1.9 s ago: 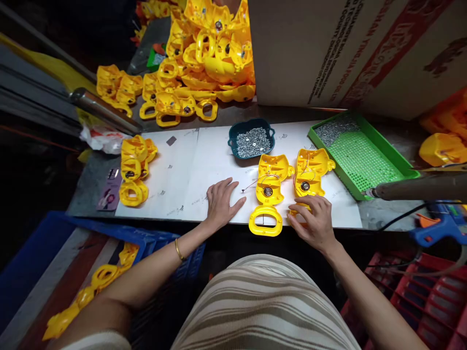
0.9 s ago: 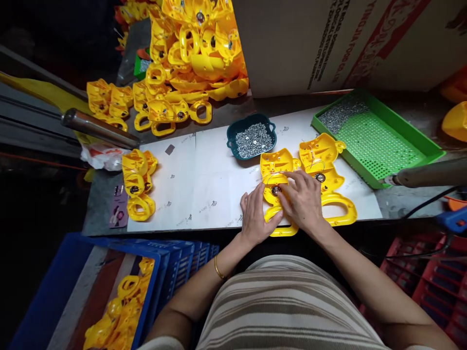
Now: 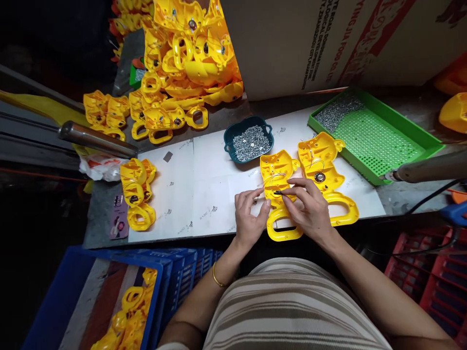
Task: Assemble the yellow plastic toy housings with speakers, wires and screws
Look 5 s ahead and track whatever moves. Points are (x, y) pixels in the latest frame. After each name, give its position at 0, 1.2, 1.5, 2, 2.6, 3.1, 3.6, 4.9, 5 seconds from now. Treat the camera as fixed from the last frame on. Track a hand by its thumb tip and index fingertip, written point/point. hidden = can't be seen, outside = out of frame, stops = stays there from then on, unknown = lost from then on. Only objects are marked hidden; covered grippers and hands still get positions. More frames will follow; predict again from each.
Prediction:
left hand: (268, 201)/(263, 190) (274, 185)/(275, 188) (258, 176)/(259, 165) (264, 189)/(262, 162) (270, 195)/(267, 164) (270, 194)/(269, 164) (272, 195)/(270, 163) (275, 196)/(278, 193) (274, 195)/(279, 190)
right hand: (287, 197)/(282, 195) (283, 195)/(280, 187) (281, 195)/(279, 190) (279, 195)/(279, 192) (279, 195)/(277, 191) (278, 195)/(279, 193) (279, 196)/(278, 191) (278, 201)/(275, 197) (278, 200)/(274, 200)

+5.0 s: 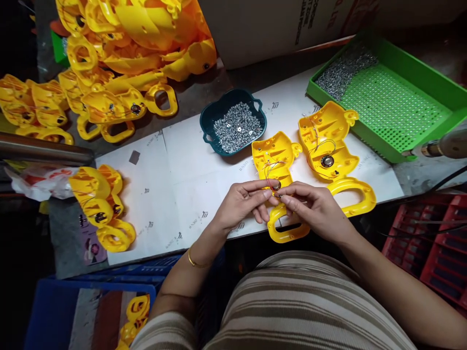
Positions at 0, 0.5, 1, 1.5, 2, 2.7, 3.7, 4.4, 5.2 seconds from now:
yellow toy housing with loop handle: (279, 183) (279, 183) (279, 183) (278, 185) (277, 184) (277, 187) (282, 194) (284, 193) (287, 193)
left hand: (275, 194)/(279, 184) (281, 193)/(282, 190) (264, 197)/(257, 190) (281, 217)/(272, 212) (279, 215)/(273, 210) (277, 216)/(272, 213) (271, 197)/(262, 182) (269, 188)/(268, 187) (275, 177)/(274, 170)
right hand: (281, 199)/(275, 199) (281, 197)/(277, 190) (291, 193)/(288, 193) (285, 201)/(282, 199) (285, 202)/(283, 200) (295, 213)/(281, 201) (312, 185)/(303, 178) (286, 168)/(284, 168) (289, 166)/(284, 167)

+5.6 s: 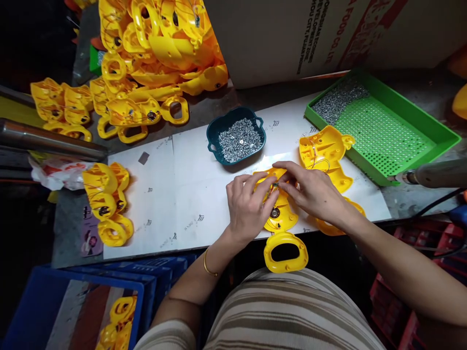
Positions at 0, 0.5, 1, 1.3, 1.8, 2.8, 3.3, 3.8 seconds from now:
grey electric screwdriver: (439, 175) (439, 175) (439, 175) (439, 175) (439, 175) outside outside outside
left hand: (274, 189)/(273, 178) (278, 189)/(282, 180) (274, 190)/(276, 182) (275, 189)/(274, 183) (275, 189)/(275, 185) (274, 186)/(271, 181) stops
right hand: (282, 182)/(273, 167) (285, 184)/(275, 167) (288, 189)/(282, 185) (288, 191)/(280, 185) (315, 194)/(305, 183) outside outside outside

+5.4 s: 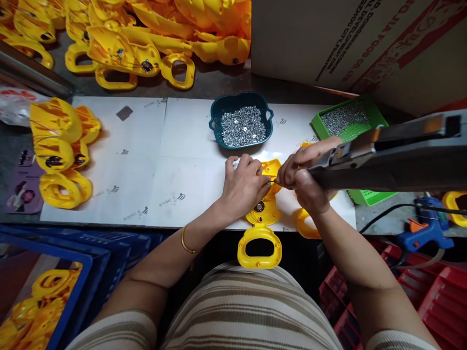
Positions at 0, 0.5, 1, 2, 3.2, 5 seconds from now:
yellow toy housing with loop handle: (263, 209) (260, 208) (244, 200) stops
yellow toy housing with loop handle: (312, 202) (312, 202) (312, 202) (322, 186) (321, 187) (305, 194)
grey electric screwdriver: (387, 163) hidden hidden outside outside outside
left hand: (270, 183)/(265, 184) (267, 182)/(263, 183) (261, 173)/(264, 168) (315, 165)/(320, 163) (320, 168)/(320, 161) (317, 172)/(320, 169)

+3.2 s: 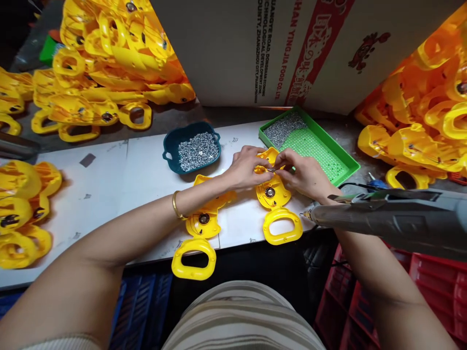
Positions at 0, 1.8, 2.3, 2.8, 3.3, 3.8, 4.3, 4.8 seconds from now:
yellow toy housing with loop handle: (273, 193) (262, 202) (267, 202) (263, 202) (263, 203) (265, 202) stops
grey electric screwdriver: (398, 218) (398, 218) (398, 218) (398, 218) (398, 218) (420, 213) outside (439, 146)
left hand: (271, 176)/(272, 170) (271, 180)/(274, 177) (275, 178)/(274, 173) (272, 181)/(275, 177) (270, 180)/(273, 178) (272, 180)/(275, 176) (273, 180)/(274, 177) (274, 182)/(275, 182)
right hand: (280, 173)/(277, 167) (280, 183)/(277, 182) unknown

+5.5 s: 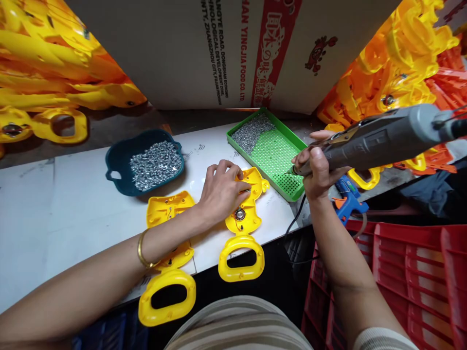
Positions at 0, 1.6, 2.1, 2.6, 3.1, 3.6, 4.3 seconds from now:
grey electric screwdriver: (372, 143) (335, 154) (349, 168) (349, 171) (352, 177) (352, 188) (349, 194)
left hand: (248, 191)/(249, 189) (250, 191)/(248, 191) (249, 193)/(251, 188) (245, 192)/(248, 188) (248, 197)/(251, 186) (251, 204)/(252, 199) (249, 203)/(249, 189)
right hand: (315, 149)/(314, 140) (264, 181)/(266, 176) (278, 186)/(276, 163) (281, 185)/(280, 164) (309, 188)/(300, 165) (307, 204)/(298, 182) (321, 209)/(307, 181)

